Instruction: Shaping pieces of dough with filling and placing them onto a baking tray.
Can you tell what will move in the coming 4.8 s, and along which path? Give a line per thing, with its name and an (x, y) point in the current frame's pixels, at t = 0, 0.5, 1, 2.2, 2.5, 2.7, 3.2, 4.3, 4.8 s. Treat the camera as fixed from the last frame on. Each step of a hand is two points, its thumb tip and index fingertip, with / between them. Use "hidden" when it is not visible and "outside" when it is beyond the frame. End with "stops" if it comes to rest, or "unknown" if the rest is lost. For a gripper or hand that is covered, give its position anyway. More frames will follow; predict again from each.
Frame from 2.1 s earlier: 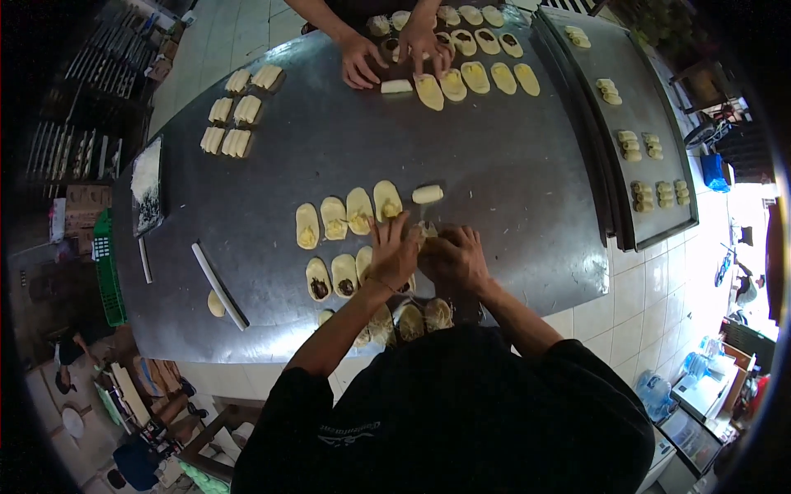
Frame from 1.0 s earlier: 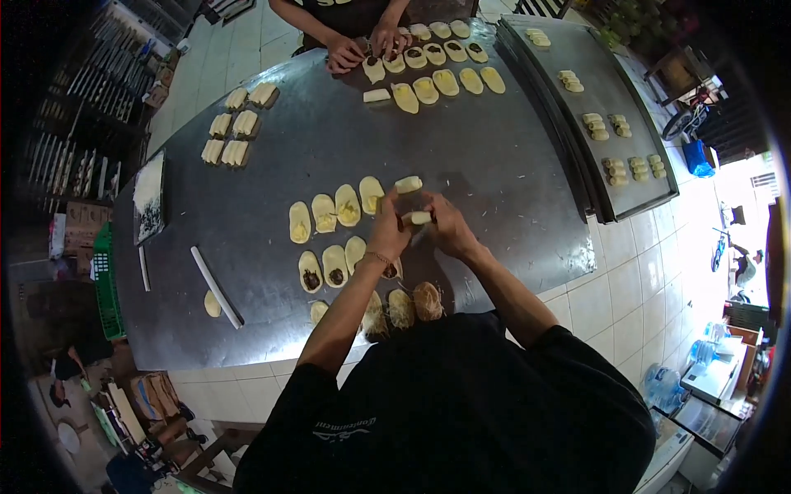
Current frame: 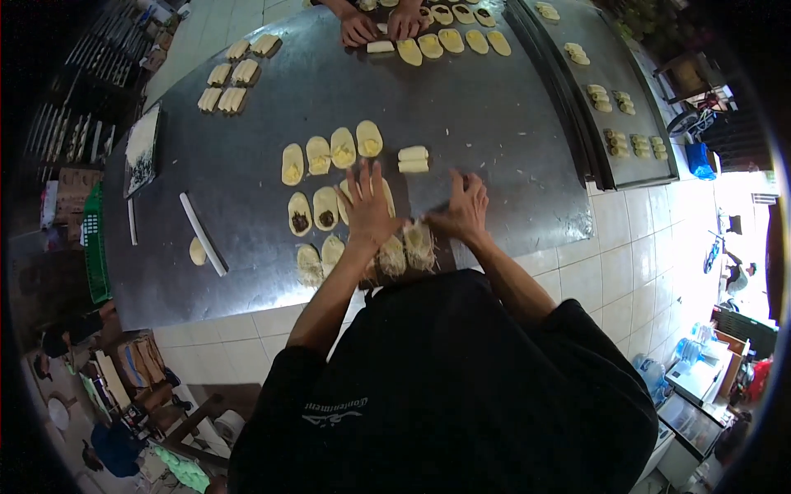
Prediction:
pale filled dough roll: (413, 154) (413, 154) (413, 154) (413, 154) (413, 154) (413, 154) (405, 158) (429, 169) (594, 85)
pale filled dough roll: (413, 165) (413, 165) (413, 165) (413, 165) (413, 165) (413, 165) (403, 168) (425, 178) (593, 92)
dough piece with grated cheese: (419, 245) (419, 243) (417, 241) (418, 228) (427, 225) (414, 187) (406, 178) (426, 186) (597, 97)
left hand: (409, 222)/(380, 166) (415, 267)/(411, 258) (415, 267)/(410, 254) (393, 206)/(386, 189) (418, 232)/(412, 197) (407, 195)/(392, 162) (398, 178)/(401, 181) (404, 183)/(408, 189) (582, 74)/(575, 81)
right hand: (428, 216)/(456, 169) (433, 251)/(434, 232) (430, 268)/(428, 257) (424, 245)/(411, 227) (434, 229)/(432, 200) (429, 194)/(432, 175) (415, 157)/(415, 162) (435, 161)/(440, 163) (584, 100)/(583, 104)

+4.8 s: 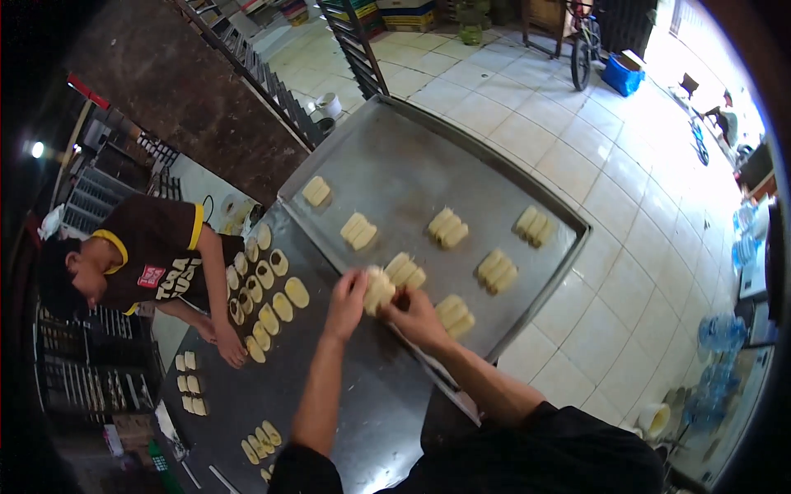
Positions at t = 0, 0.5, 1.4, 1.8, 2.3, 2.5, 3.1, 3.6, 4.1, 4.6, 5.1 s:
pale filled dough roll: (374, 278) (393, 183) (378, 188) stops
pale filled dough roll: (378, 289) (399, 186) (384, 193) stops
dough piece with grated cheese: (378, 301) (405, 188) (388, 201) stops
dough piece with yellow filling: (272, 433) (272, 433) (272, 433) (272, 433) (283, 425) (285, 421) (269, 422) (277, 420) (264, 420) (272, 418) (276, 426)
left hand: (359, 273)/(366, 277) (393, 181)/(388, 181) outside/(382, 486) outside (276, 415)/(260, 403) (278, 408)/(260, 394) (284, 431)/(281, 427) (273, 417)/(268, 414) (241, 399)/(238, 396) (250, 433)/(250, 427) (282, 423)/(280, 415)
right hand: (378, 306)/(387, 301) (397, 191)/(407, 199) outside (325, 475)/(324, 470) (284, 406)/(291, 390) (279, 403)/(285, 387) (288, 432)/(286, 426) (285, 416)/(285, 411) (272, 411)/(273, 405) (288, 418)/(278, 405) (290, 424)/(286, 412)

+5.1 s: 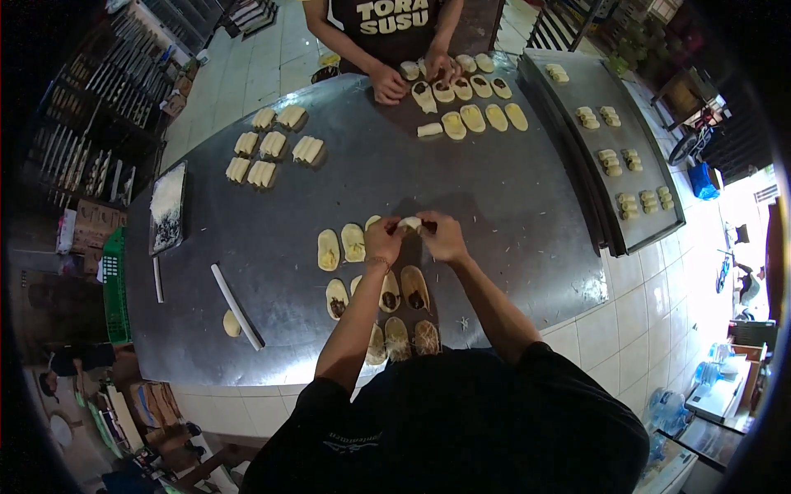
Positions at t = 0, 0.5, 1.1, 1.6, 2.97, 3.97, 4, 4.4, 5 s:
dough piece with yellow filling: (410, 224) (411, 226) (411, 226) (411, 226) (411, 226) (411, 226) (411, 226) (426, 234) (422, 259)
dough piece with chocolate filling: (414, 289) (417, 284) (414, 283) (413, 282) (406, 261) (414, 239) (413, 236) (426, 244) (423, 270)
left hand: (403, 229)/(400, 220) (403, 262)/(366, 219) (409, 306)/(405, 301) (405, 296)/(409, 289) (392, 238)/(390, 228) (408, 248)/(398, 216) (407, 244)/(395, 212) (408, 254)/(412, 228) (416, 301)/(392, 250)
right hand: (422, 232)/(421, 216) (421, 251)/(449, 212) (434, 304)/(437, 298) (429, 295)/(429, 290) (419, 260)/(418, 251) (424, 246)/(423, 223) (422, 242)/(421, 219) (426, 250)/(423, 226) (434, 299)/(458, 257)

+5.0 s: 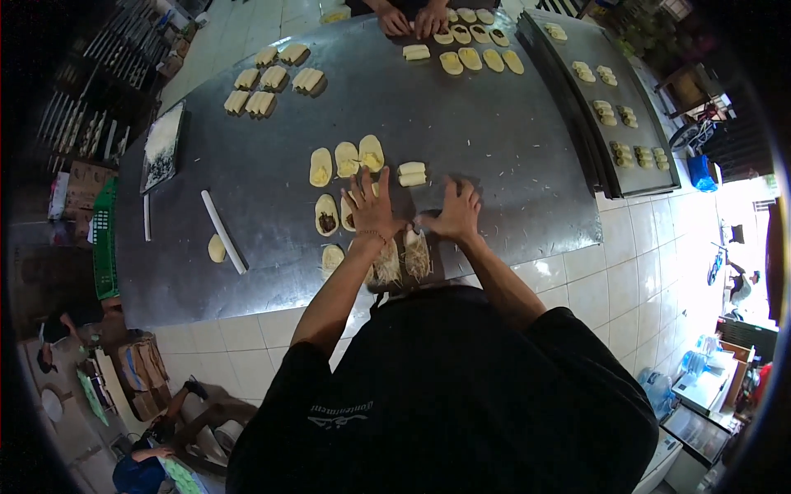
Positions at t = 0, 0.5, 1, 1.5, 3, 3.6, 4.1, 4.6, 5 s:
dough piece with yellow filling: (412, 168) (412, 168) (412, 168) (412, 168) (412, 168) (412, 168) (433, 179) (607, 142) (637, 121)
dough piece with chocolate filling: (413, 179) (413, 179) (413, 179) (413, 179) (413, 179) (413, 179) (429, 187) (602, 136) (635, 115)
dough piece with grated cheese: (417, 252) (418, 247) (416, 239) (415, 230) (417, 207) (417, 207) (420, 197) (585, 131) (630, 109)
left hand: (407, 225)/(386, 169) (407, 271)/(410, 265) (398, 230)/(388, 217) (384, 174)/(379, 162) (413, 212)/(409, 209) (405, 183)/(401, 183) (404, 196)/(407, 196) (582, 120)/(584, 128) (630, 104)/(623, 100)
right hand: (426, 223)/(451, 181) (426, 273)/(423, 263) (426, 229)/(430, 224) (417, 223)/(415, 207) (422, 170)/(419, 160) (445, 183)/(449, 173) (420, 180)/(419, 178) (595, 148)/(593, 148) (637, 126)/(636, 133)

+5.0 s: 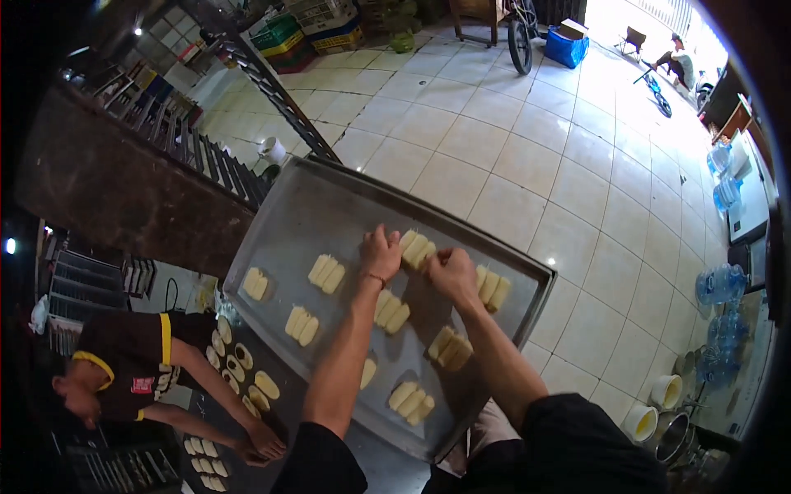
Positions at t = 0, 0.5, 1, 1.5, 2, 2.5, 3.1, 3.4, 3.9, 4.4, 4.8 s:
dough piece with yellow filling: outside outside outside outside outside (291, 489) outside outside (276, 490) (278, 485) outside
left hand: (403, 230)/(395, 229) (399, 264)/(388, 240) unknown
right hand: (434, 256)/(444, 257) (426, 262)/(428, 229) (369, 482)/(361, 473) outside (283, 489)/(282, 477) (282, 472)/(276, 459) outside (291, 489)/(288, 482) (274, 477)/(273, 473) (288, 485)/(283, 476) (302, 491)/(291, 477)

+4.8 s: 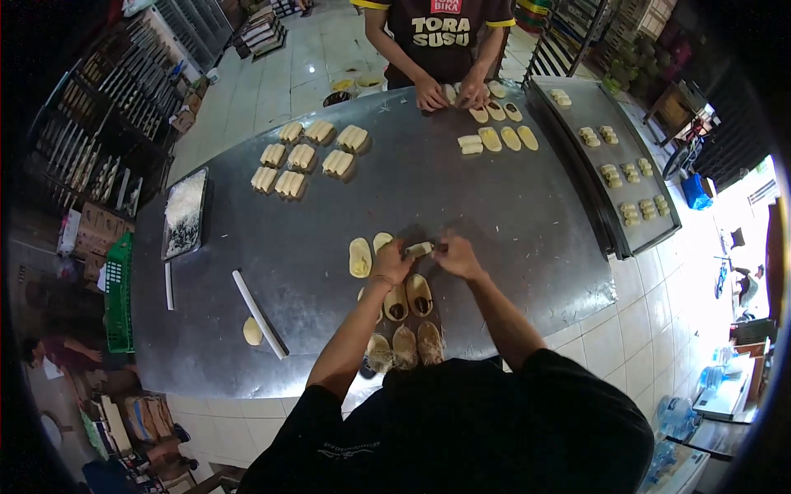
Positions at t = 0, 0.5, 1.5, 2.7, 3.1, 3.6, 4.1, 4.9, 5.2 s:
dough piece with yellow filling: (419, 249) (418, 245) (418, 245) (418, 245) (418, 245) (418, 245) (428, 269) stops
dough piece with chocolate filling: (419, 295) (422, 294) (419, 295) (412, 271) (429, 293) (422, 254) (429, 278) stops
left hand: (410, 256)/(404, 241) (413, 275)/(385, 241) (421, 327)/(417, 322) (384, 234)/(381, 227) (424, 293)/(420, 266) (413, 267)/(399, 233) (423, 302)/(414, 264) (417, 335)/(414, 322) (425, 355)/(425, 346)
right hand: (430, 254)/(433, 229) (435, 270)/(450, 238) (433, 327)/(435, 320) (417, 277)/(415, 264) (438, 298)/(434, 274) (433, 259)/(432, 239) (440, 295)/(446, 264) (440, 336)/(444, 322) (437, 354)/(437, 347)

